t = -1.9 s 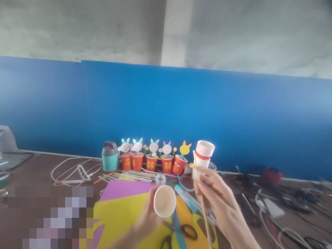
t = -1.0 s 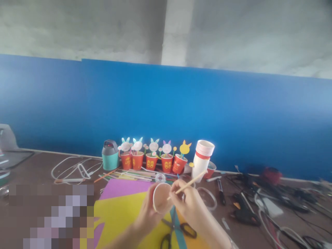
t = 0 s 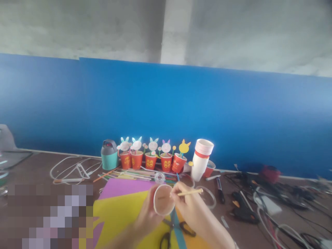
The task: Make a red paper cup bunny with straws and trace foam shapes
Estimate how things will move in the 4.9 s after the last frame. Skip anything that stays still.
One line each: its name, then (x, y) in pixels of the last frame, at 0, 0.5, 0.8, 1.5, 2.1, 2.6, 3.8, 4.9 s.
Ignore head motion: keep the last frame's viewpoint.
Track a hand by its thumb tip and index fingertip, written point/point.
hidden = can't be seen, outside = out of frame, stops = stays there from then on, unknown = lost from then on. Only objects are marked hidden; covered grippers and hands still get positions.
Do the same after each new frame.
red paper cup: (163, 200) (162, 201) (161, 199) (160, 199) (160, 198) (162, 203) (141, 174) (152, 186)
wooden stick: (183, 194) (178, 193) (175, 198) (185, 197) (177, 206) (169, 207) (164, 195) (160, 193)
left hand: (169, 208)/(164, 188) (169, 208)/(163, 189) (168, 205)/(161, 188) (165, 203)/(157, 186) (166, 204)/(158, 187) (166, 206)/(164, 192) (142, 171)/(146, 170) (149, 178)/(155, 181)
right hand: (173, 192)/(174, 200) (166, 193)/(164, 201) (167, 195)/(164, 207) (172, 194)/(166, 197) (171, 203)/(160, 204) (166, 206)/(160, 213) (168, 202)/(177, 218) (161, 199)/(154, 210)

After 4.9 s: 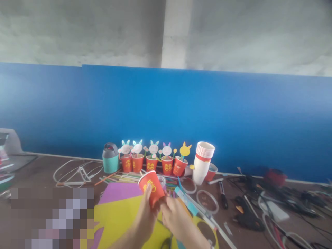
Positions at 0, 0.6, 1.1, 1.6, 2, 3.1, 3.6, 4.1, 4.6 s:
red paper cup: (152, 190) (139, 180) (159, 195) (158, 209) (163, 196) (159, 193) (135, 177) (141, 179) (149, 184)
wooden stick: (160, 197) (177, 195) (202, 191) (201, 189) (199, 168) (160, 193) (155, 216) (174, 192) (168, 208)
left hand: (149, 181)/(156, 184) (137, 175)/(142, 175) (164, 204)/(156, 182) (161, 211)/(153, 195) (166, 209)/(158, 184) (163, 201)/(155, 183) (148, 178)/(137, 172) (151, 181)/(142, 173) (154, 188)/(145, 177)
right hand: (161, 203)/(155, 214) (201, 200)/(200, 210) (215, 199)/(217, 204) (205, 197)/(208, 202) (197, 175)/(194, 178) (169, 197)/(171, 204) outside (191, 230)/(189, 233) (191, 236)/(184, 239)

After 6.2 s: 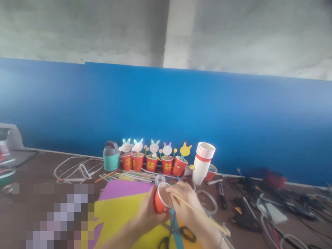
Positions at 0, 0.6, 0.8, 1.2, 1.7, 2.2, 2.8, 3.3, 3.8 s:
red paper cup: hidden (162, 194) (161, 192) (162, 196) (169, 208) (184, 231) (172, 213) (170, 208) (174, 213)
wooden stick: (195, 210) (176, 221) (174, 223) (176, 225) (170, 210) (198, 196) (215, 196) (215, 192) (215, 192)
right hand: (173, 192)/(165, 195) (183, 221)/(166, 205) (179, 243)/(162, 223) (169, 225)/(160, 219) (181, 179)/(180, 193) (202, 172)/(205, 180) (229, 186)/(229, 192) (178, 185)/(173, 189) (176, 196)/(174, 201)

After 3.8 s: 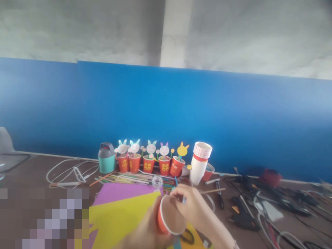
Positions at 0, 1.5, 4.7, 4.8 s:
red paper cup: (171, 216) (170, 217) (167, 221) (167, 221)
left hand: (181, 240)/(176, 203) outside/(176, 203) (132, 183)/(137, 182) (128, 178)/(134, 177)
right hand: (173, 197)/(171, 203) (177, 201)/(173, 204) (163, 196)/(172, 215) (163, 198)/(173, 215)

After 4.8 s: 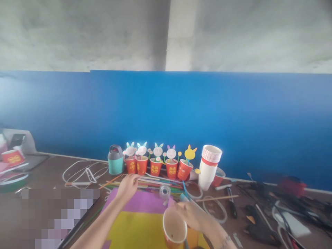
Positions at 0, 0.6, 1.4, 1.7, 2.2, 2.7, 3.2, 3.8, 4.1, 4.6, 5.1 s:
green straw: hidden hidden hidden (175, 180) (153, 180) (153, 179) (163, 185) (164, 192) (156, 181) (151, 173) (152, 174)
green straw: hidden hidden hidden hidden hidden hidden (166, 193) (165, 192) (158, 181) (152, 173) (153, 174)
clear tape roll: (164, 192) (165, 190) (158, 191) stops
left hand: (136, 181)/(141, 179) (157, 194)/(164, 192) (157, 196)/(160, 194) (157, 189)/(160, 187) (152, 175)/(155, 179) (154, 176)/(156, 181) (165, 185)/(168, 190) (168, 190)/(167, 195) (159, 179)/(159, 183) (153, 176)/(152, 179) (152, 178)/(151, 179)

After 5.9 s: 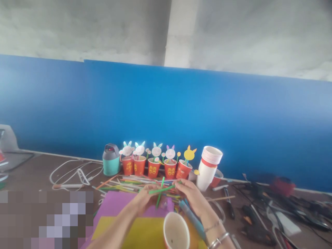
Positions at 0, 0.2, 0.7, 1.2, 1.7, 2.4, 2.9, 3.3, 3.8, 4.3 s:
green straw: (160, 192) (162, 197) (162, 198) (163, 200) (166, 199) (151, 181) (153, 181) (149, 179) (155, 183) (162, 193)
long green straw: (162, 190) (163, 202) (162, 205) (161, 210) (164, 206) (153, 184) (155, 185) (151, 181) (156, 186) (161, 200)
red straw: hidden hidden hidden hidden hidden (168, 188) (167, 188) (164, 170) (163, 204) (157, 206)
left hand: (164, 188)/(164, 195) (165, 194)/(165, 202) (166, 196)/(166, 203) (169, 197)/(170, 202) (172, 201)/(175, 200) (156, 178)/(155, 176) (158, 179)/(157, 178) (154, 176)/(154, 174) (160, 181)/(161, 181) (167, 193)/(169, 194)
right hand: (175, 182)/(174, 186) (172, 184)/(172, 191) (163, 187)/(165, 196) (164, 185)/(162, 191) (165, 183)/(165, 190) (178, 193)/(175, 195) (174, 194)/(168, 193) (176, 185)/(174, 182) (180, 185)/(180, 185) (169, 181)/(168, 176)

